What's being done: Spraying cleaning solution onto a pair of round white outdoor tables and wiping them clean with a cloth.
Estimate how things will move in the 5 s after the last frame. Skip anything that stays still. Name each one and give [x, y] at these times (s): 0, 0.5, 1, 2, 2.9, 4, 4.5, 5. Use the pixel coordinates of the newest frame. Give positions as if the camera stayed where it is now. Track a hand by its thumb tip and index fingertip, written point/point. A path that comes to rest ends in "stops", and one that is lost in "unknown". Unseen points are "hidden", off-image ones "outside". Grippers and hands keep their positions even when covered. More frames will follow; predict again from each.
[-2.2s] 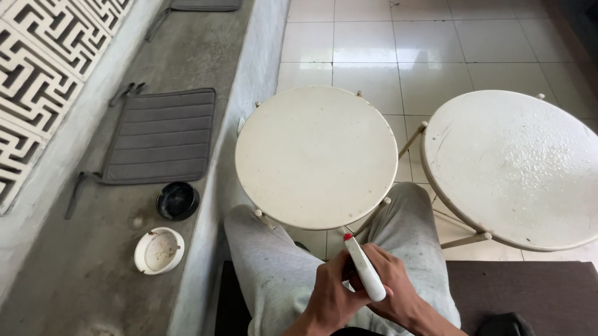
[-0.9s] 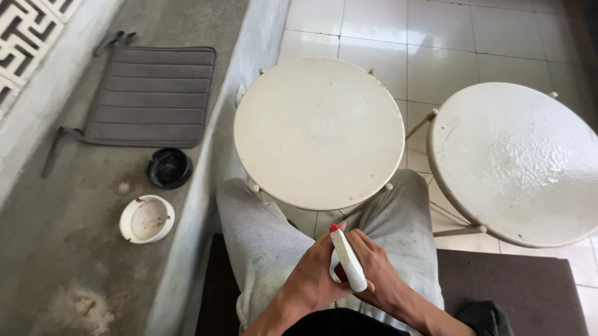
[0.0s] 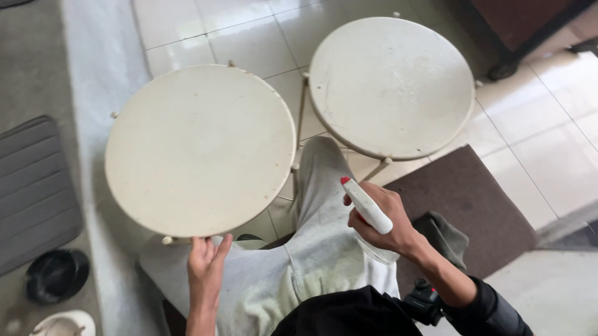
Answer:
clear spray bottle with white and red trigger head: [370, 215] [456, 186] [490, 190] [416, 222] [416, 222] [416, 222] [416, 222] hidden
dark gray cleaning cloth: [441, 238] [441, 238] [441, 238] [441, 238] [441, 238] [356, 205] [259, 222] [218, 153]
left hand: [229, 238]/[198, 221] [224, 230]/[209, 214] [210, 212]/[203, 207] [128, 192]/[133, 202] [154, 207]/[159, 211] [243, 211]/[228, 185] [256, 206]/[250, 200] [191, 140]/[177, 148]
right hand: [354, 216]/[349, 200] [451, 164]/[454, 160] [495, 166]/[516, 167] [358, 220]/[352, 210] [389, 197]/[384, 190] [365, 192]/[371, 188] [293, 216]/[298, 210] [235, 138]/[244, 133]

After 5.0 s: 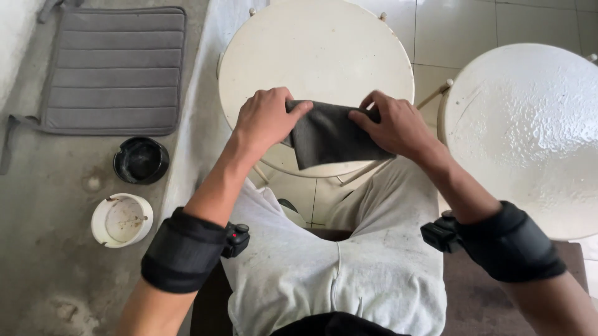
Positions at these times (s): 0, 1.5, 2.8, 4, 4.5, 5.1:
dark gray cleaning cloth: [332, 133] [350, 62] [251, 80] [367, 62] [339, 17] [285, 38]
round white table: [316, 86] [308, 89] [304, 90] [314, 83] stops
left hand: [310, 106]/[288, 106] [224, 109]/[219, 105] [212, 113]/[222, 109] [226, 108]/[225, 102] stops
right hand: [351, 124]/[358, 121] [337, 83]/[332, 56] [249, 109]/[230, 88] [349, 76]/[353, 45] [317, 28]/outside [266, 59]/[264, 29]

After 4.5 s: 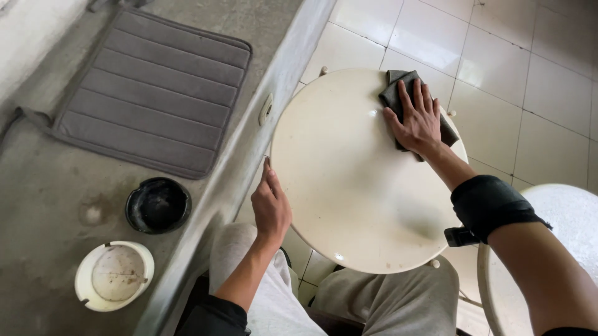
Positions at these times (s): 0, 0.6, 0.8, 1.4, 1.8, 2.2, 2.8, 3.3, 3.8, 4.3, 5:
dark gray cleaning cloth: [414, 110] [358, 117] [350, 156] [372, 238] [378, 172] [419, 118] [443, 186] [377, 200] [348, 123] [353, 225] [366, 151]
right hand: [385, 110]/[402, 81] [328, 129]/[333, 96] [322, 175]/[323, 139] [345, 266]/[338, 228] [355, 190]/[348, 157] [394, 118]/[401, 92] [415, 195]/[430, 164] [350, 225]/[343, 191] [319, 139]/[318, 108] [334, 252]/[321, 222] [345, 162]/[342, 134]

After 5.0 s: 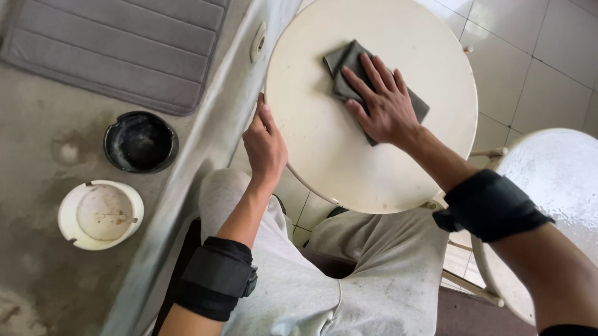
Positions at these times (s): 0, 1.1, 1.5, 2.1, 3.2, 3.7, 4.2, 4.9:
dark gray cleaning cloth: [372, 90] [366, 170] [402, 148] [347, 44] [397, 41] [431, 147] [375, 172] [461, 106]
round white table: [371, 101] [375, 107] [377, 105] [377, 107] [380, 112] [379, 113] [384, 115] [396, 117]
left hand: [265, 106]/[262, 94] [267, 108]/[265, 96] [268, 107]/[265, 96] [266, 106]/[264, 97] [271, 113]/[268, 99] [269, 109]/[268, 98] [270, 109]/[269, 97] [273, 112]/[271, 105]
right hand: [349, 102]/[346, 70] [344, 198]/[340, 162] [382, 162]/[385, 125] [316, 63]/[321, 18] [376, 45]/[386, 11] [405, 157]/[426, 120] [341, 195]/[347, 154] [441, 108]/[457, 79]

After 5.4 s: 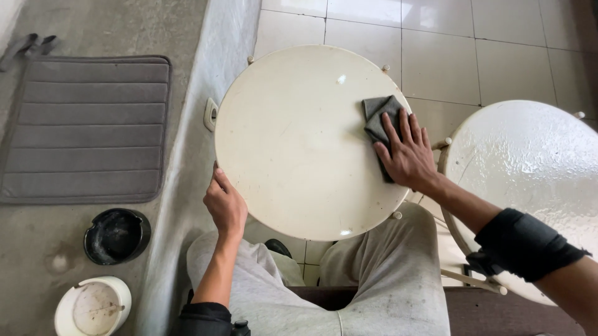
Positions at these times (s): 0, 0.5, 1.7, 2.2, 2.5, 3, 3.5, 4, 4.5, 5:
dark gray cleaning cloth: [391, 135] [362, 77] [265, 176] [310, 206] [321, 204] [304, 181] [285, 168] [283, 140] [316, 178] [329, 155]
round white table: [316, 143] [317, 139] [320, 151] [325, 153] [325, 149] [312, 132] [305, 125] [305, 130] [306, 132] [310, 132]
left hand: [219, 171]/[219, 162] [221, 168]/[219, 159] [205, 180]/[194, 168] [215, 194]/[235, 178] [209, 192]/[233, 175] [188, 163]/[211, 149] [184, 150]/[208, 140] [189, 151]/[213, 147] [195, 150]/[217, 151] [196, 146]/[216, 160]
right hand: [377, 144]/[387, 114] [338, 83]/[345, 53] [247, 205]/[234, 174] [290, 239]/[283, 199] [306, 234]/[297, 196] [319, 179]/[312, 151] [265, 192]/[273, 144] [272, 159]/[267, 123] [310, 194]/[306, 158] [320, 172]/[315, 137]

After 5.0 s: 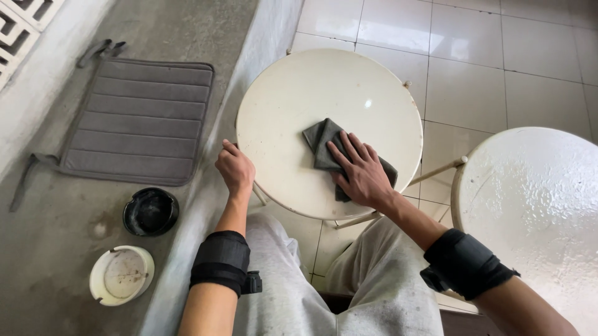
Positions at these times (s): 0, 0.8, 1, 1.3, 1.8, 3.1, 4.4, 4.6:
dark gray cleaning cloth: [344, 157] [353, 141] [346, 144] [345, 143] [341, 135] [338, 127] [344, 166] [348, 180]
round white table: [329, 134] [330, 129] [326, 127] [322, 126] [320, 124] [315, 119] [317, 158] [323, 170]
left hand: [226, 139]/[241, 155] [228, 128]/[236, 148] [226, 125]/[235, 144] [228, 126]/[238, 145] [228, 127]/[240, 146] [233, 133]/[242, 148] [236, 185]/[243, 200] [237, 190]/[245, 208]
right hand: [334, 172]/[332, 139] [338, 153]/[344, 122] [331, 162]/[330, 133] [330, 158]/[329, 129] [330, 150]/[325, 120] [330, 142]/[323, 114] [335, 182]/[324, 153] [338, 198]/[330, 167]

